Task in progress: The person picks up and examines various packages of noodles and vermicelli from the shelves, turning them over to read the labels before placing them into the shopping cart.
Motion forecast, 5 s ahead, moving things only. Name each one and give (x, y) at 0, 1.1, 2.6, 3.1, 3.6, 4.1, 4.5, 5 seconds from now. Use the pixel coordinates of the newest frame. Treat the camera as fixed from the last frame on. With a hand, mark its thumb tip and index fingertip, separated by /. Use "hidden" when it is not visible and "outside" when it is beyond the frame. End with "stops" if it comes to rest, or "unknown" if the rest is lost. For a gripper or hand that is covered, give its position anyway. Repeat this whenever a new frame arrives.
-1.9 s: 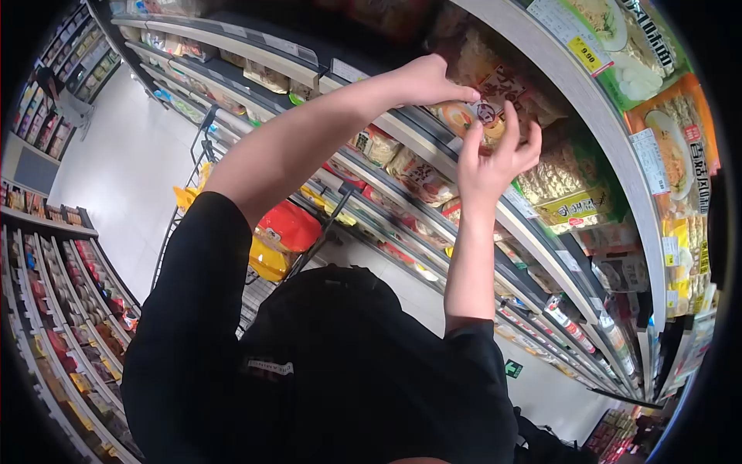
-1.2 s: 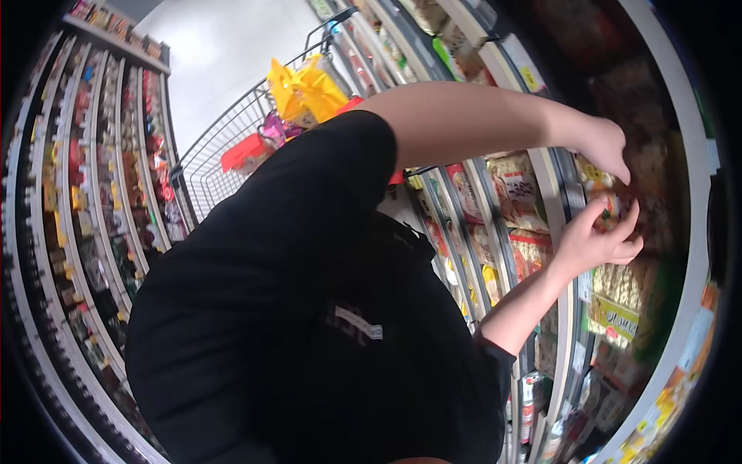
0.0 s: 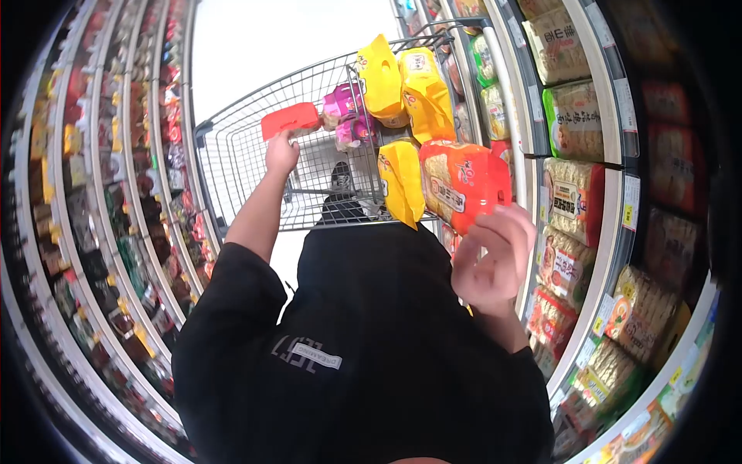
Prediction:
red noodle pack: (291, 121) (240, 61) (675, 171) (670, 163) stops
red noodle pack: (464, 183) (464, 183) (464, 183) (464, 183) (464, 183) (465, 119) (467, 119) (544, 118)
left hand: (295, 143)/(291, 133) (187, 74)/(201, 65) (659, 152)/(669, 118) (658, 150)/(648, 122) (656, 127)/(653, 109) (468, 74)/(486, 61) (476, 87)/(483, 76) (521, 45)/(524, 48)
right hand: (472, 236)/(475, 230) (287, 124)/(315, 44) (659, 194)/(654, 200) (658, 182)/(661, 186) (662, 174)/(669, 186) (478, 165)/(495, 150) (484, 156)/(482, 152) (500, 181)/(568, 167)

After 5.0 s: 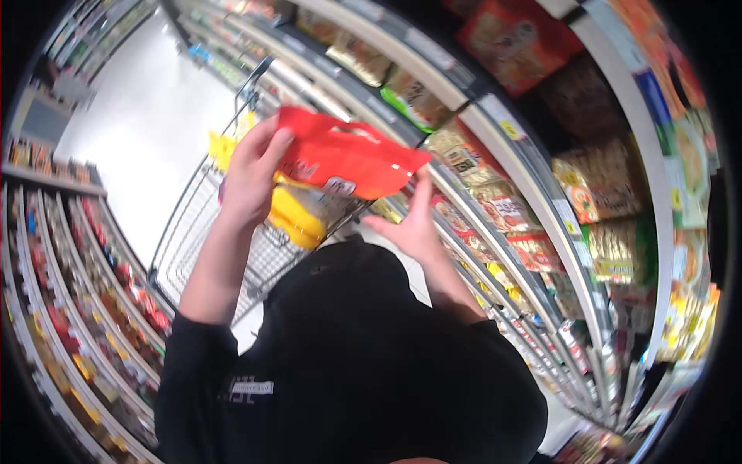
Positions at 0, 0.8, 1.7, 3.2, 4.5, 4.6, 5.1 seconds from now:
red noodle pack: (344, 159) (507, 49) (501, 52) (491, 37) stops
pink noodle pack: hidden hidden hidden (242, 199) (151, 181) (194, 159) (559, 182)
left hand: (284, 130)/(294, 120) (471, 40)/(479, 11) (493, 12)/(478, 16) (250, 212)/(240, 196) (62, 226)/(87, 201) (76, 186)/(113, 165) (528, 183)/(564, 44)
right hand: (365, 222)/(414, 157) (520, 101)/(556, 80) (498, 84)/(510, 93) (281, 188)/(277, 183) (195, 224)/(195, 114) (236, 216)/(251, 101) (523, 196)/(582, 181)

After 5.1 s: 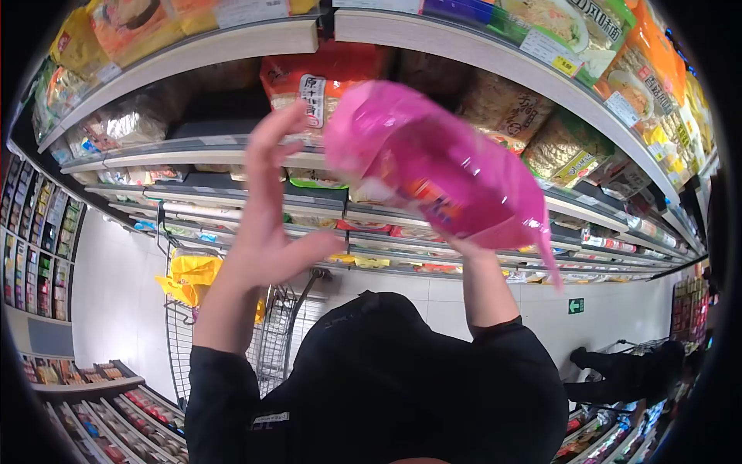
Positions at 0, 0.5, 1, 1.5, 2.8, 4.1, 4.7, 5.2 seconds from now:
pink noodle pack: (438, 168) (445, 92) (427, 85) (423, 99) (419, 89) (419, 79) (418, 81) (422, 74)
left hand: (348, 244)/(291, 109) (406, 124)/(382, 83) (397, 122)/(366, 87) (393, 116)/(364, 82) (407, 124)/(421, 100) (418, 123)/(387, 94) (404, 115)/(394, 94) (416, 123)/(406, 116)
right hand: (418, 206)/(458, 148) (441, 138)/(486, 89) (437, 128)/(460, 93) (434, 111)/(470, 116) (468, 113)/(475, 84) (429, 119)/(420, 96) (428, 120)/(428, 103) (424, 115)/(433, 97)

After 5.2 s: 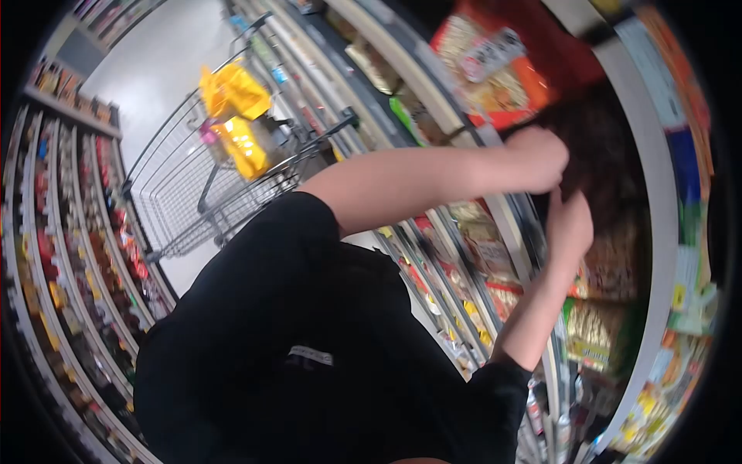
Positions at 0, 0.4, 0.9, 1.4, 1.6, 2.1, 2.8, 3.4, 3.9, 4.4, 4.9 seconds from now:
pink noodle pack: (213, 137) (213, 137) (209, 127) (208, 135) (181, 151) (116, 148) (521, 251) (592, 188) (577, 178) (578, 182) (572, 181)
left hand: (547, 182)/(544, 167) (261, 161)/(265, 148) (209, 134)/(199, 132) (195, 144)/(197, 147) (168, 164)/(170, 164) (71, 189)/(78, 177) (453, 258)/(534, 241) (577, 194)/(601, 115) (547, 179)/(581, 134) (541, 175)/(584, 141) (530, 167)/(565, 132)
right hand: (558, 184)/(576, 180) (384, 192)/(382, 187) (260, 140)/(257, 138) (252, 142)/(251, 140) (220, 148)/(222, 144) (161, 173)/(161, 107) (588, 286)/(595, 241) (558, 226)/(594, 226) (560, 207)/(573, 222) (577, 222)/(585, 236) (581, 213)/(586, 226)

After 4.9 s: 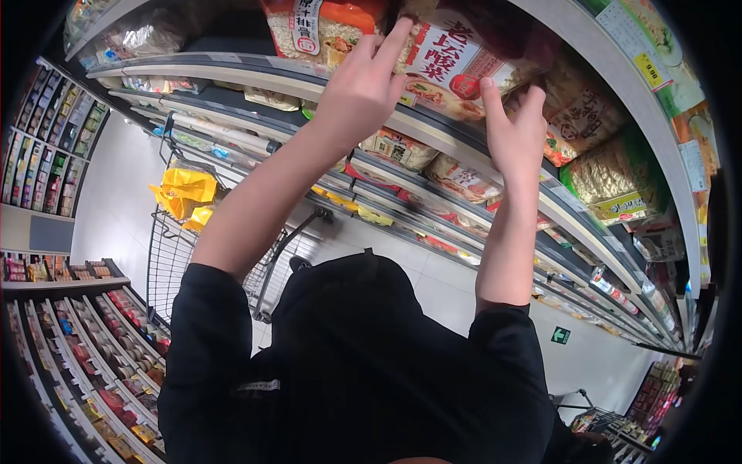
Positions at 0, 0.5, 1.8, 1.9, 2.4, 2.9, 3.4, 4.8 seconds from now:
pink noodle pack: (466, 60) (452, 57) (412, 49) stops
yellow noodle pack: (189, 183) (189, 183) (189, 183) (189, 183) (189, 183) (189, 183) (155, 168) (104, 165)
wire shopping cart: (209, 241) (209, 241) (209, 241) (210, 245) (199, 243) (182, 236) (183, 229) (174, 216)
left hand: (405, 78)/(404, 26) (321, 29)/(277, 5) (210, 284)/(204, 284) (218, 290)/(211, 294) (210, 284)/(210, 286) (190, 272)/(192, 277) (182, 263)/(184, 268) (99, 194)/(118, 173)
right hand: (484, 77)/(511, 88) (480, 73)/(504, 83) (275, 168)/(286, 142) (268, 160)/(285, 137) (238, 161)/(253, 130) (202, 159)/(197, 136) (167, 169)/(173, 167) (90, 141)/(91, 146)

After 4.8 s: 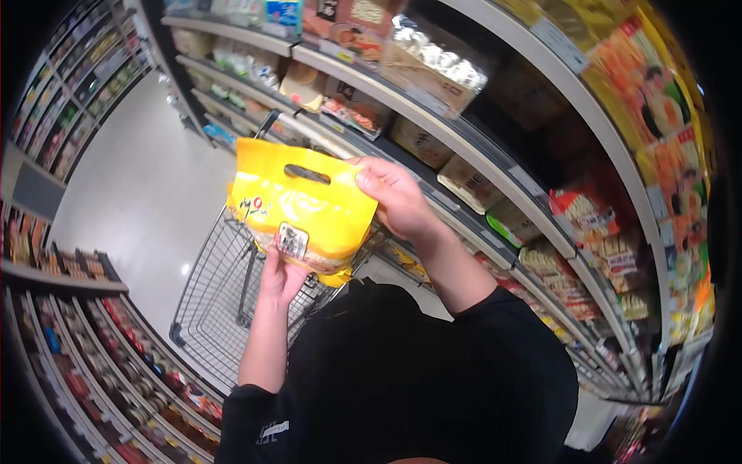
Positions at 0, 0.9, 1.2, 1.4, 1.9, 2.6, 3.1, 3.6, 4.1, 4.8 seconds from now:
yellow noodle pack: (304, 209) (516, 176) (535, 133) (526, 121) (526, 112) (525, 109) (525, 109) (525, 109) (525, 109) hidden
yellow noodle pack: (336, 276) (336, 276) (336, 276) (336, 276) (336, 276) (336, 276) (305, 254) (305, 234) (397, 207) (505, 126)
left hand: (268, 250)/(292, 218) (492, 174)/(500, 133) (524, 146)/(515, 113) (516, 136)/(498, 111) (509, 130)/(500, 106) (280, 265)/(281, 260) (289, 263)/(280, 246) (316, 228)/(305, 193) (433, 179)/(438, 168) (534, 110)/(532, 102)
right hand: (357, 176)/(338, 180) (579, 178)/(571, 158) (544, 174)/(561, 150) (541, 156)/(544, 154) (530, 127)/(530, 125) (456, 187)/(462, 177) (341, 269)/(338, 267) (394, 239)/(389, 233) (473, 265)/(497, 218) (536, 172)/(556, 157)

